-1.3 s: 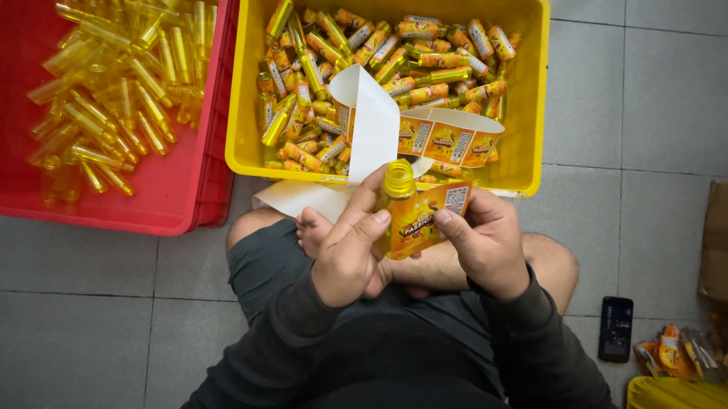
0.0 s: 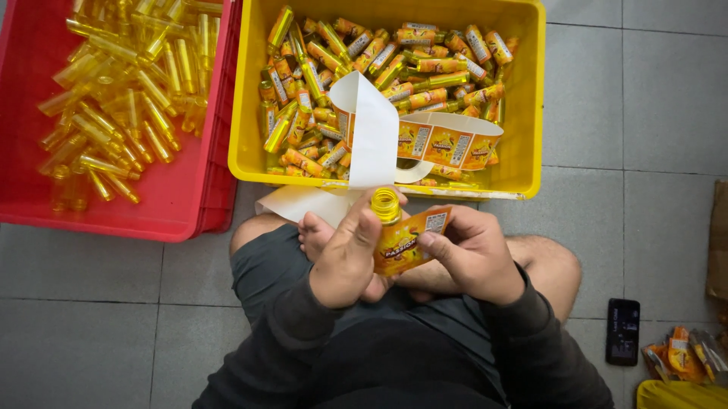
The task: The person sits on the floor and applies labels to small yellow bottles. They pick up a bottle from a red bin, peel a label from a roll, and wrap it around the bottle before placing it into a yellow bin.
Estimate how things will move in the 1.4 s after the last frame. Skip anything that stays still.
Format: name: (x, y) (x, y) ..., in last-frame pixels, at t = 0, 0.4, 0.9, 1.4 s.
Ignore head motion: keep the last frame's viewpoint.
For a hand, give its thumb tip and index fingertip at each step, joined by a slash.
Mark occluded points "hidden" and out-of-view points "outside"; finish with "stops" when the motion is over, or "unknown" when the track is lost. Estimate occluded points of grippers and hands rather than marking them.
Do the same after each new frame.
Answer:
small yellow bottle: (386, 227) (390, 221) (381, 192) (379, 153)
orange printed label: (412, 240) (417, 235) (408, 205) (399, 166)
left hand: (365, 217)/(396, 195) (407, 240)/(404, 188) (391, 188)/(396, 162) (376, 137)/(392, 139)
right hand: (423, 238)/(421, 231) (426, 233)/(424, 227) (415, 201)/(415, 206) (406, 164)/(407, 168)

